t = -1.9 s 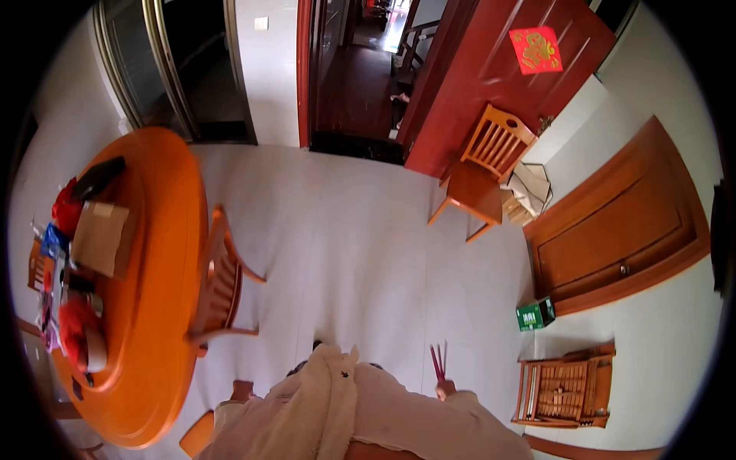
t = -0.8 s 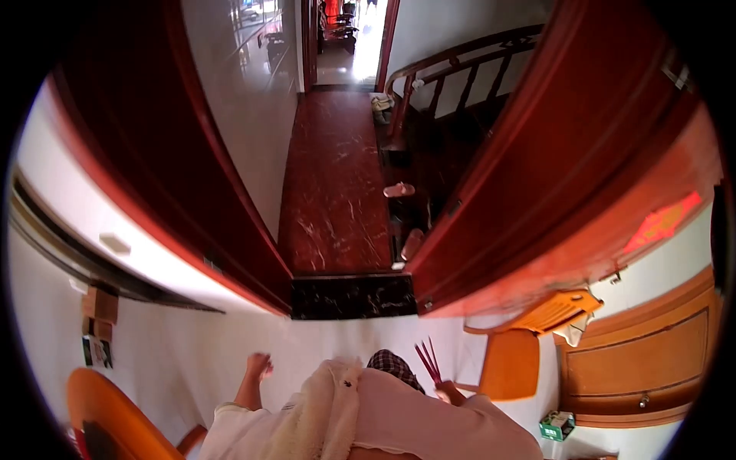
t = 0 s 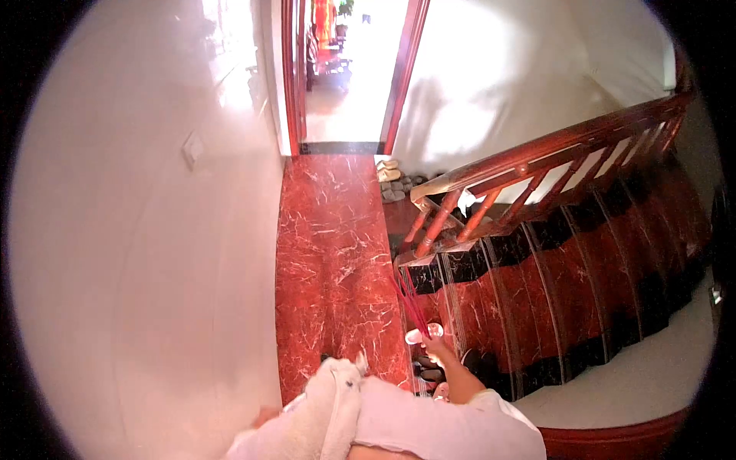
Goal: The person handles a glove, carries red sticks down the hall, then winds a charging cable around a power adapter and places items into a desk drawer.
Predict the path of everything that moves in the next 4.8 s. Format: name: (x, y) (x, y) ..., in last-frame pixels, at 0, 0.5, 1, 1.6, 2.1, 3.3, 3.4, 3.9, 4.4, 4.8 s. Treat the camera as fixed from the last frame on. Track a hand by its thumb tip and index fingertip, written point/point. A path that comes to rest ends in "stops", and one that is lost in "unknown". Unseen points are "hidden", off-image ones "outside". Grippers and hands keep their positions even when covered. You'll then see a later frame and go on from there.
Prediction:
bunch of red incense sticks: (412, 302) (397, 255) (373, 119) (375, 85) (388, 65) (447, 47) (451, 48) (453, 49) (451, 51) hidden
left hand: (279, 405)/(279, 408) (275, 212)/(275, 214) (279, 147)/(280, 148) (309, 98)/(309, 99) (334, 57)/(333, 58) (386, 48)/(385, 49) (385, 52)/(384, 53) (392, 52)/(392, 53) (388, 54)/(387, 55) (384, 52)/(383, 52)
right hand: (422, 336)/(422, 338) (399, 255)/(401, 260) (374, 124)/(373, 126) (375, 86)/(375, 89) (383, 65)/(382, 66) (441, 47)/(440, 48) (445, 48)/(445, 49) (446, 49)/(449, 51) (446, 60)/(446, 62) (402, 69)/(401, 68)

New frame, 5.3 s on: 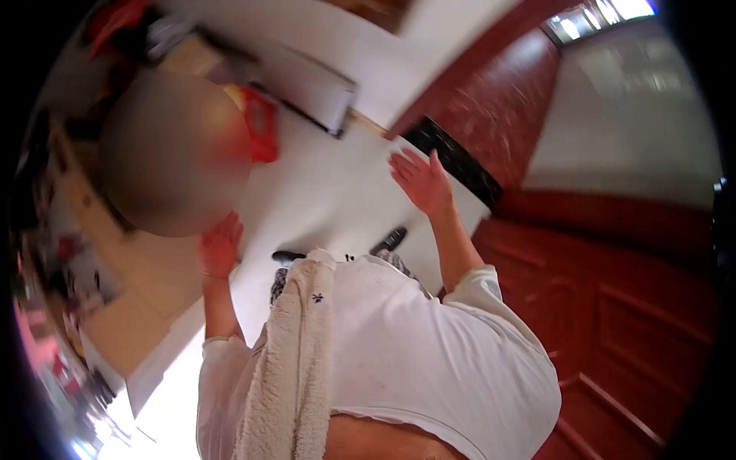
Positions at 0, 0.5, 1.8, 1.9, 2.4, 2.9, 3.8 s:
left hand: (202, 227)/(220, 211) (499, 82)/(516, 99) (539, 22)/(537, 23) (543, 19)/(540, 20) (541, 5)/(540, 5) outside outside
right hand: (436, 154)/(405, 150) (567, 161)/(553, 153) (584, 73)/(583, 74) (583, 72)/(582, 73) (590, 49)/(590, 51) (585, 32)/(584, 33) (588, 2)/(587, 3)

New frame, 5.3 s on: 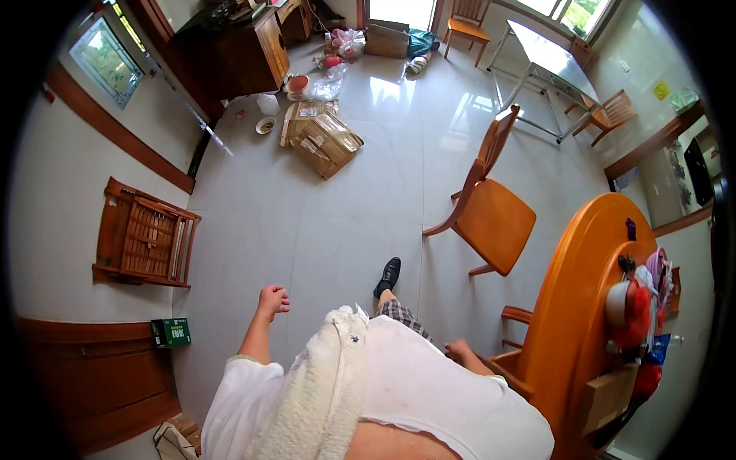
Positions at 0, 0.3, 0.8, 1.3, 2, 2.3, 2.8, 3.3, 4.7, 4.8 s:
white power adapter with cable: hidden hidden hidden hidden (310, 7) (310, 7) (310, 7) (310, 7) (269, 4) outside
left hand: (283, 293)/(285, 292) (311, 249)/(311, 252) (313, 134)/(313, 138) (345, 77)/(344, 79) (332, 48)/(331, 52) (322, 17)/(321, 19) (339, 35)/(338, 38) (314, 28)/(314, 31) (327, 7)/(328, 9) (325, 7)/(327, 9)
right hand: (442, 343)/(443, 348) (416, 176)/(417, 180) (447, 159)/(452, 161) (444, 86)/(445, 88) (415, 33)/(416, 35) (410, 22)/(411, 23) outside (360, 5)/(362, 6) outside outside

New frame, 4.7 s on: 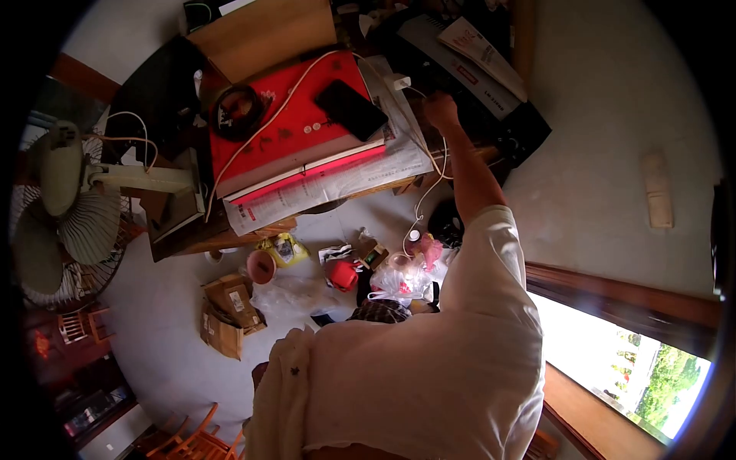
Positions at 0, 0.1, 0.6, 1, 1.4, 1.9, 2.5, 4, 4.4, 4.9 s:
white power adapter with cable: (401, 83) (415, 94) (414, 91) (260, 234) (83, 349) (139, 369) (184, 427) (227, 441) (226, 434) outside
left hand: (271, 359)/(272, 361) (271, 356)/(273, 357) (267, 280)/(280, 276) (193, 299)/(214, 294) (92, 396)/(90, 380) (138, 409)/(139, 405) outside/(184, 457) outside outside/(225, 457) outside
right hand: (425, 99)/(430, 100) (435, 94)/(436, 98) (470, 146)/(462, 145) (226, 374)/(221, 367) (262, 321)/(262, 317) (337, 282)/(338, 281) (143, 415)/(138, 408) outside outside/(235, 459) (257, 450)/(257, 446)

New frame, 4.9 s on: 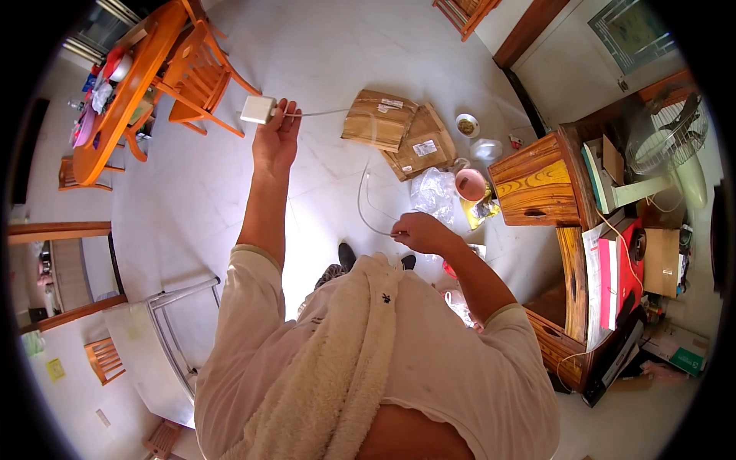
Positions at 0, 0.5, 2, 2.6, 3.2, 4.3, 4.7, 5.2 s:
white power adapter with cable: (259, 110) (359, 151) (407, 228) (401, 210) (411, 208) (275, 112) (165, 157) (317, 179)
left hand: (280, 112)/(280, 104) (363, 162)/(364, 147) (387, 197)/(387, 192) (377, 195)/(370, 197) (357, 181)/(362, 183) (245, 122)/(254, 129) (127, 138)/(130, 143) (311, 180)/(321, 188)
right hand: (399, 238)/(398, 233) (392, 167)/(377, 183) (414, 184)/(380, 199) (411, 207)/(400, 200) (419, 197)/(409, 198) (359, 218)/(361, 210) (455, 253)/(457, 254) (404, 156)/(394, 154)

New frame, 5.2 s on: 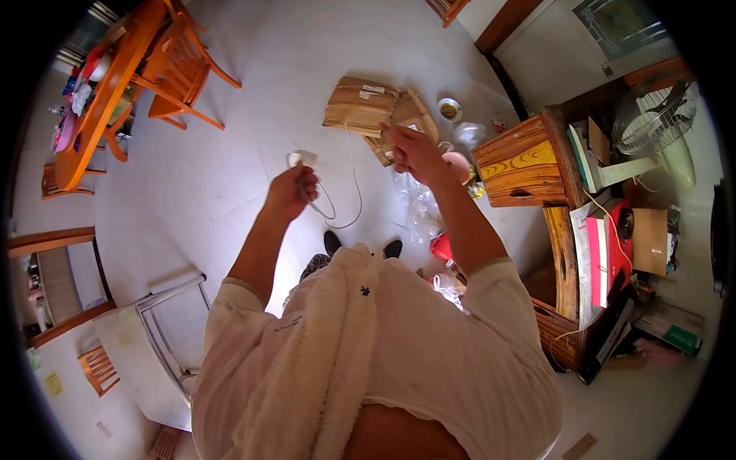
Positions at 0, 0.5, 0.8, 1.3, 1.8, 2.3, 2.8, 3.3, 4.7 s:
white power adapter with cable: (304, 161) (331, 182) (319, 175) (262, 150) (354, 168) (363, 156) (351, 145) (297, 187) (459, 196)
left hand: (298, 163)/(307, 170) (318, 163)/(328, 157) (289, 145)/(302, 146) (243, 136)/(248, 140) (344, 159)/(355, 166) (348, 155)/(355, 157) (328, 131)/(328, 145) (282, 160)/(289, 179) (458, 177)/(452, 186)
right hand: (393, 134)/(382, 133) (364, 204)/(357, 200) (387, 233)/(379, 228) (445, 246)/(449, 252) (410, 153)/(403, 150) (377, 194)/(373, 187) (437, 241)/(440, 241) (458, 296)/(459, 297) (563, 270)/(562, 268)

